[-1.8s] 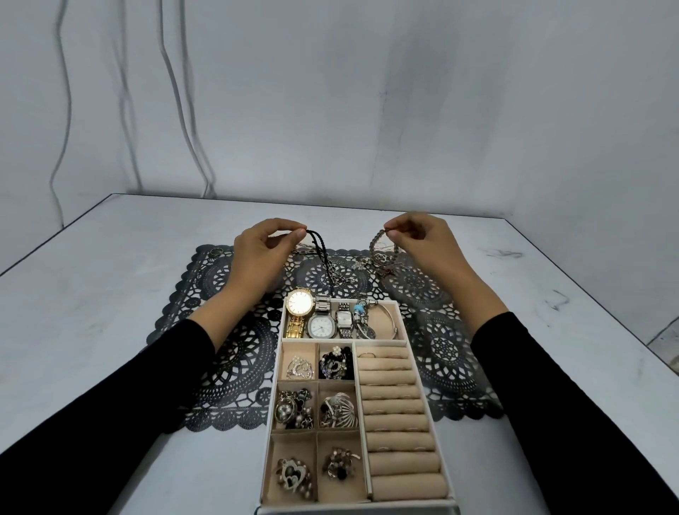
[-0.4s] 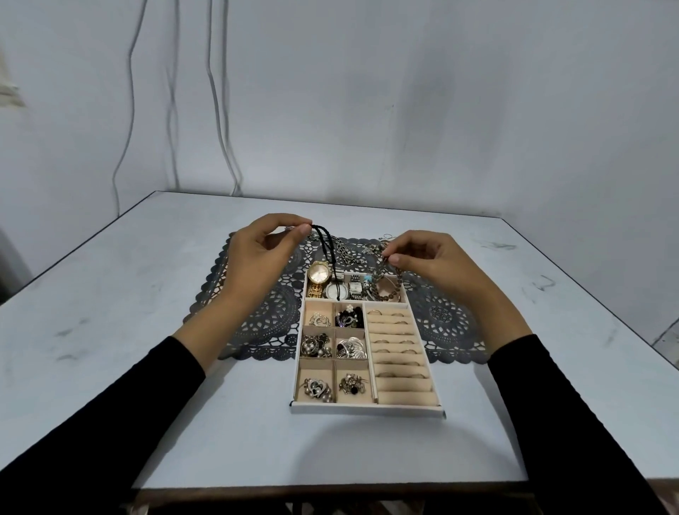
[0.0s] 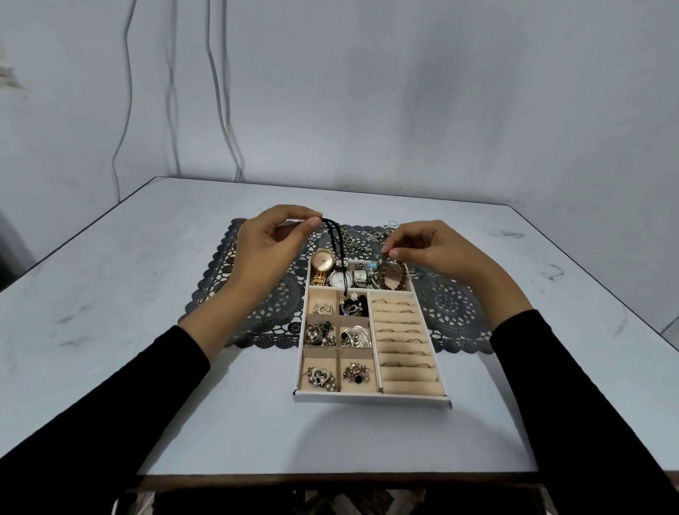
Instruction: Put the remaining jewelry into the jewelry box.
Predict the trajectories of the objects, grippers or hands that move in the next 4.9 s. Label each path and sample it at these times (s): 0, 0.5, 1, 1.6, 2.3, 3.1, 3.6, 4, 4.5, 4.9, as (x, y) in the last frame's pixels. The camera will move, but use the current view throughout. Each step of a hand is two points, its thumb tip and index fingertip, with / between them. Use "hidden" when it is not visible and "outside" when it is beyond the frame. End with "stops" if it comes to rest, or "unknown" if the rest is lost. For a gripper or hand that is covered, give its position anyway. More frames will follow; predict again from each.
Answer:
black cord bracelet: (338, 244) (337, 247) (339, 250) (359, 252) (372, 262) (356, 280) (348, 280) stops
left hand: (318, 221)/(319, 215) (317, 224)/(317, 219) (320, 230)/(319, 223) (341, 230)/(342, 224) (357, 243)/(354, 238) (337, 280)/(342, 271) (329, 252)/(331, 242) (308, 239)/(310, 227) (340, 237)/(345, 220) (371, 231)/(376, 227)
right hand: (391, 255)/(385, 253) (383, 255)/(377, 250) (385, 253)/(377, 246) (421, 266)/(421, 253) (421, 270)/(420, 256) (421, 269)/(420, 256) (424, 263)/(423, 250) (418, 251)/(419, 237) (397, 232)/(393, 226) (391, 231)/(386, 225)

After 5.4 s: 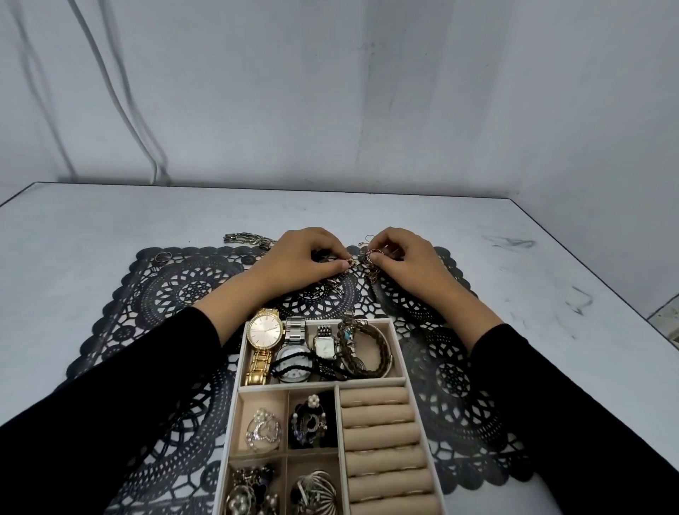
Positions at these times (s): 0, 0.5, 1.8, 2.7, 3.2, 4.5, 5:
small silver jewelry piece: (366, 257) (373, 247) (382, 270) (311, 410) (263, 417) (262, 430) (262, 430)
small gold jewelry piece: (350, 262) (345, 248) (264, 287) (255, 359) (249, 350) (260, 357) (324, 388)
left hand: (348, 264)/(350, 258) (341, 247)/(343, 245) (254, 290)/(260, 278) (242, 375)/(252, 345) (236, 363)/(242, 339) (246, 371)/(256, 345) (312, 404)/(322, 379)
right hand: (372, 256)/(370, 250) (378, 242)/(378, 235) (395, 280)/(391, 258) (324, 409)/(308, 392) (270, 409)/(256, 396) (393, 330)/(386, 302) (426, 352)/(421, 325)

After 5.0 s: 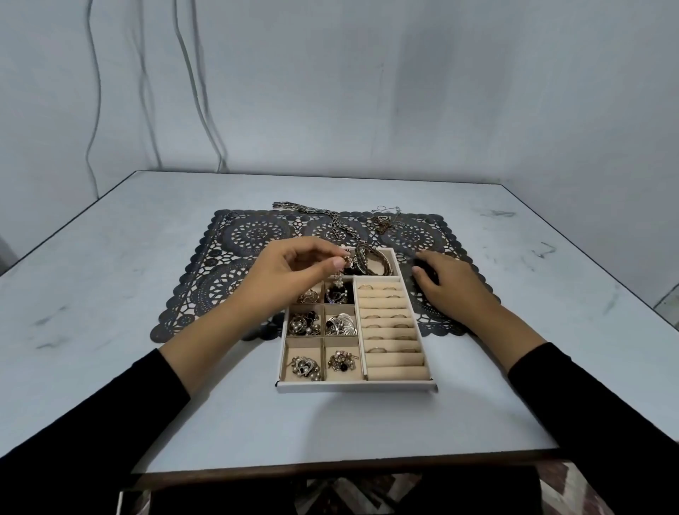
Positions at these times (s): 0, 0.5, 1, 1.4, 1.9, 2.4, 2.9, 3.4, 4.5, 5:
small gold jewelry piece: (347, 260) (346, 279) (345, 286) (344, 292) (337, 295) (337, 295) (337, 295) hidden hidden hidden
silver heart-shaped jewelry piece: hidden hidden hidden hidden hidden hidden (381, 219) (385, 217) (404, 203) (400, 202)
left hand: (340, 264)/(346, 254) (337, 276)/(344, 267) (337, 284)/(343, 277) (337, 291)/(344, 280) (296, 239)/(302, 227) (299, 238)/(300, 219) (335, 221)/(340, 205) (369, 215)/(378, 205) (383, 223)/(386, 220) (370, 196)/(372, 198)
right hand: (416, 267)/(414, 254) (417, 268)/(415, 254) (416, 267)/(415, 254) (416, 267)/(415, 254) (421, 261)/(421, 246) (408, 237)/(410, 221) (389, 214)/(386, 212) (389, 215)/(387, 214) (406, 202)/(410, 202) (404, 201)/(405, 196)

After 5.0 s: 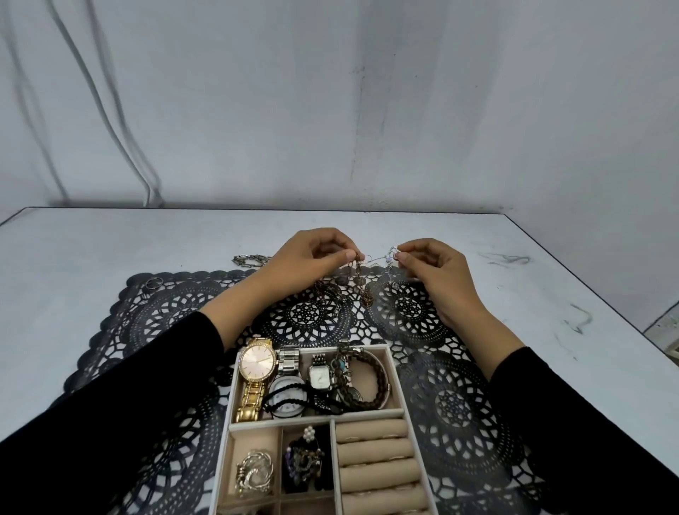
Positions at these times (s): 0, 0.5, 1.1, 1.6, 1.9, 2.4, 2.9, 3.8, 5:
gold link chain: (362, 282) (320, 256) (279, 296) (241, 400) (233, 462) (246, 451) (254, 423) (259, 419) (254, 514)
silver heart-shaped jewelry piece: (393, 258) (386, 252) (347, 292) (324, 461) outside outside outside outside outside
left hand: (352, 254)/(355, 254) (311, 227)/(318, 225) (258, 249)/(269, 238) (183, 380)/(206, 357) (151, 473)/(172, 443) (168, 485)/(191, 468) (172, 460)/(197, 449) (159, 509)/(190, 491) outside
right hand: (398, 257)/(398, 250) (395, 255)/(394, 243) (364, 291)/(366, 272) (337, 453)/(336, 372) outside outside outside (363, 503)/(344, 461) (436, 415)/(432, 380)

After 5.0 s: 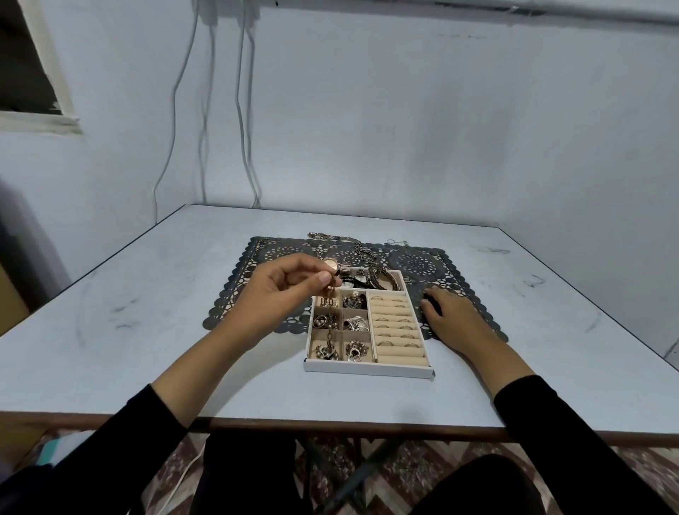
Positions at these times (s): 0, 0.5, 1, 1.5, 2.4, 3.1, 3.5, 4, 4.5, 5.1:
gold link chain: (330, 315) (331, 334) (329, 347) (327, 351) (325, 368) hidden hidden hidden hidden hidden
left hand: (326, 276)/(334, 273) (324, 317)/(330, 314) (328, 337)/(336, 334) (331, 346)/(343, 336) (309, 268)/(305, 253) (345, 251)/(346, 234) (359, 247)/(364, 235) (354, 242)/(361, 235) (357, 242)/(364, 236) (361, 240)/(368, 238)
right hand: (424, 300)/(425, 291) (424, 300)/(425, 293) (425, 300)/(424, 291) (424, 300)/(424, 293) (418, 275)/(421, 261) (402, 246)/(403, 239) (402, 241)/(398, 241) (408, 245)/(400, 244) (400, 240)/(392, 239) (405, 244)/(399, 242)

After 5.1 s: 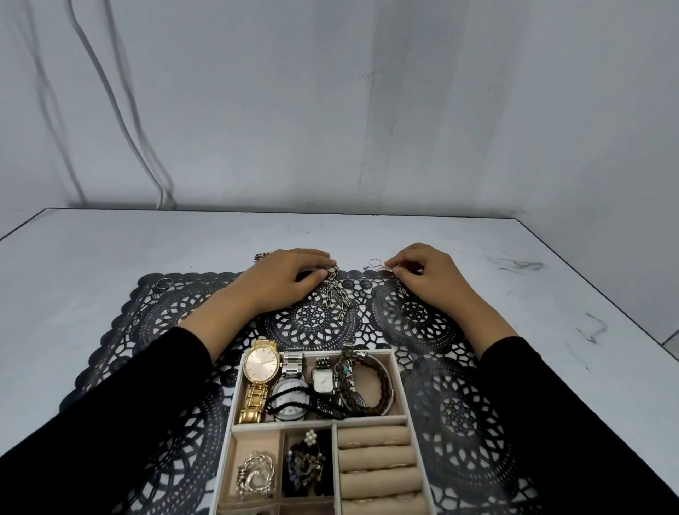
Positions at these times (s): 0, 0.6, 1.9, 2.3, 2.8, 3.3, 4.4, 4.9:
thin silver chain: (378, 265) (391, 268) (399, 257) (398, 256) (398, 252) (388, 242) (374, 308) (338, 405)
thin metal ring: hidden hidden (373, 259) (371, 258) (359, 246) (328, 240) (271, 350) (229, 415)
left hand: (327, 271)/(337, 261) (366, 265)/(376, 259) (374, 259)/(374, 256) (373, 260)/(371, 253) (361, 245)/(358, 241) (329, 239)/(323, 237) (274, 356)/(265, 344) (220, 429)/(218, 400)
right hand: (395, 269)/(385, 266) (402, 265)/(396, 262) (411, 254)/(410, 252) (409, 253)/(409, 253) (407, 244)/(408, 241) (398, 232)/(398, 225) (401, 296)/(404, 282) (367, 410)/(360, 391)

